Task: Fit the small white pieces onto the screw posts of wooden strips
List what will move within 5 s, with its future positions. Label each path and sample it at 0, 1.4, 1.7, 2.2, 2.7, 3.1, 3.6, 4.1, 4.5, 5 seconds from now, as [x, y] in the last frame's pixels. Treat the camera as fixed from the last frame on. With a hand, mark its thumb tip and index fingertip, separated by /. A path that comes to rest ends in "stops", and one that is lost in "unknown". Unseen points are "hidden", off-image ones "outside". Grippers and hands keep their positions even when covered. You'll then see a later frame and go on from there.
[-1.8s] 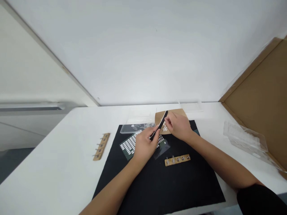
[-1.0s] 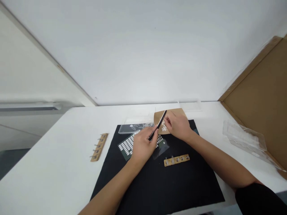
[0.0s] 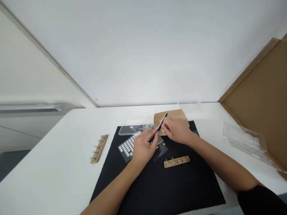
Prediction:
black curved nail file: [159, 128] [158, 127] [158, 128] [167, 135] [171, 143] [176, 139] stops
small clear nail tip: [162, 125] [161, 125] [160, 125] [176, 131] [184, 139] [177, 146] [177, 152] stops
left hand: [157, 132]/[160, 129] [157, 131]/[159, 129] [157, 132]/[159, 129] [163, 140]/[166, 135] [164, 146]/[165, 146] [170, 149]/[175, 148] [177, 154]/[178, 152] [178, 154]/[177, 156] [179, 155]/[176, 159] [179, 157]/[175, 160]
right hand: [164, 124]/[166, 125] [163, 123]/[166, 125] [163, 123]/[165, 125] [177, 132]/[178, 134] [186, 141]/[188, 141] [181, 151]/[182, 153] [180, 157]/[180, 160] [179, 159]/[179, 160] [176, 158]/[181, 158] [175, 156]/[178, 152]

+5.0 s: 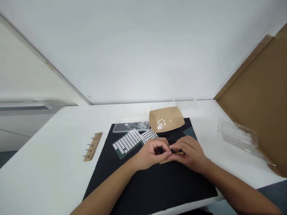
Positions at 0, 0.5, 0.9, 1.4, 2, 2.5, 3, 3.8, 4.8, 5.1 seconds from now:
black curved nail file: [171, 136] [171, 136] [171, 136] [171, 136] [171, 136] [171, 136] [164, 142] [151, 128] [114, 112] [116, 112]
small clear nail tip: [171, 150] [166, 148] [168, 154] [169, 156] [172, 158] stops
left hand: [172, 153]/[169, 157] [166, 148]/[169, 149] [166, 153]/[171, 155] [168, 156]/[170, 159] [172, 161]/[176, 160] [166, 147]/[170, 147] [158, 146]/[156, 143] [150, 134]/[149, 135] [121, 117]/[117, 119] [122, 118]/[118, 119]
right hand: [169, 153]/[172, 149] [172, 165]/[175, 152] [170, 167]/[174, 154] [170, 168]/[174, 155] [170, 166]/[174, 154] [176, 141]/[176, 138] [179, 136]/[177, 135] [182, 132]/[179, 131] [144, 127]/[141, 124] [143, 125]/[143, 125]

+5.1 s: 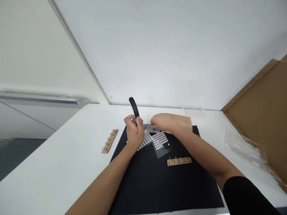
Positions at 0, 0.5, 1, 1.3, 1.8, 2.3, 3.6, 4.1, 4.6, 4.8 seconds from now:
black curved nail file: [136, 112] [141, 113] [156, 118] [159, 121] [159, 120] stops
small clear nail tip: hidden [152, 123] [160, 125] stops
left hand: [140, 118]/[136, 118] [143, 119]/[140, 119] [155, 125]/[157, 122] [162, 131]/[163, 128] [162, 131]/[163, 127] [162, 130]/[164, 126] [163, 129]/[162, 126] stops
right hand: [154, 127]/[155, 127] [154, 124]/[153, 124] [161, 128]/[164, 123] [165, 131]/[166, 126] [163, 132]/[163, 129] stops

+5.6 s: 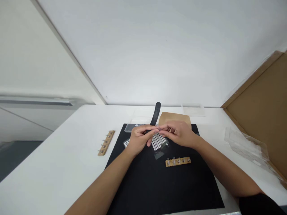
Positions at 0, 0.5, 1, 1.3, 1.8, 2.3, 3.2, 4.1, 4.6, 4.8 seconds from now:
black curved nail file: [154, 119] [155, 119] [152, 119] [154, 119] [156, 119] [161, 124] [163, 125] stops
small clear nail tip: [159, 129] [160, 128] [158, 126] [160, 128] [159, 128] [167, 121] [168, 120] [167, 118] [166, 122] [165, 123]
left hand: [157, 130]/[158, 128] [160, 129]/[160, 128] [158, 126]/[157, 126] [159, 127]/[158, 127] [159, 128]/[159, 127] [162, 132]/[159, 120] [162, 130]/[166, 128] stops
right hand: [160, 133]/[157, 131] [162, 130]/[161, 130] [167, 139]/[165, 141] [163, 136]/[163, 132] [161, 131]/[161, 130] [168, 122]/[169, 124] [169, 119]/[172, 122] [168, 118]/[171, 122] [166, 121]/[170, 124] [166, 120]/[170, 124]

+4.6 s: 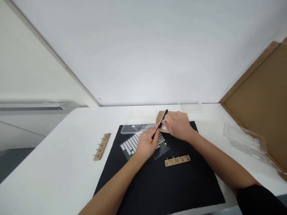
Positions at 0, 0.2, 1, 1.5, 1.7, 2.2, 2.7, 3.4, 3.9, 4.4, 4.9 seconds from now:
black curved nail file: [160, 125] [160, 126] [160, 125] [160, 124] [159, 125] [160, 124] [158, 124] [164, 132] [169, 142] [173, 141] [173, 141]
small clear nail tip: [163, 121] [162, 123] [164, 118] [165, 116] [162, 122] [166, 118] [169, 114] [169, 115] [171, 116] [164, 134] [164, 137]
left hand: [159, 130]/[162, 128] [159, 130]/[162, 127] [160, 130]/[163, 126] [159, 130]/[161, 125] [159, 130]/[161, 126] [159, 131]/[162, 126] [158, 130]/[160, 124] [162, 137]/[164, 130] [164, 145]/[165, 145] [162, 135]/[167, 133] [165, 139]/[166, 138]
right hand: [163, 120]/[168, 123] [163, 119]/[168, 122] [165, 117]/[169, 120] [165, 118]/[168, 121] [164, 120]/[167, 122] [166, 117]/[169, 120] [170, 113]/[173, 116] [169, 116]/[173, 117] [171, 116]/[177, 117] [166, 134]/[172, 134] [167, 139]/[172, 139]

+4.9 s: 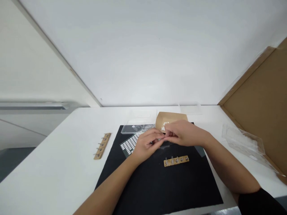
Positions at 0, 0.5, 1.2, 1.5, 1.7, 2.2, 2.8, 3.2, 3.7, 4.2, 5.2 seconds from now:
small clear nail tip: [164, 138] [172, 147] [179, 156] [179, 157] [180, 158] stops
left hand: [164, 139]/[166, 138] [171, 150]/[172, 148] [177, 158]/[175, 162] [177, 158]/[177, 161] [176, 160]/[179, 159] [177, 173]/[173, 161] [176, 175]/[174, 160] [176, 176]/[174, 161] [176, 175]/[174, 161] [175, 175]/[173, 163] [166, 145]/[164, 142]
right hand: [166, 139]/[171, 140] [169, 162]/[175, 148] [175, 166]/[175, 154] [175, 165]/[177, 153] [177, 168]/[178, 154] [181, 169]/[182, 155] [181, 169]/[182, 155] [180, 169]/[182, 155] [180, 170]/[182, 156] [180, 166]/[181, 152] [186, 142]/[188, 144]

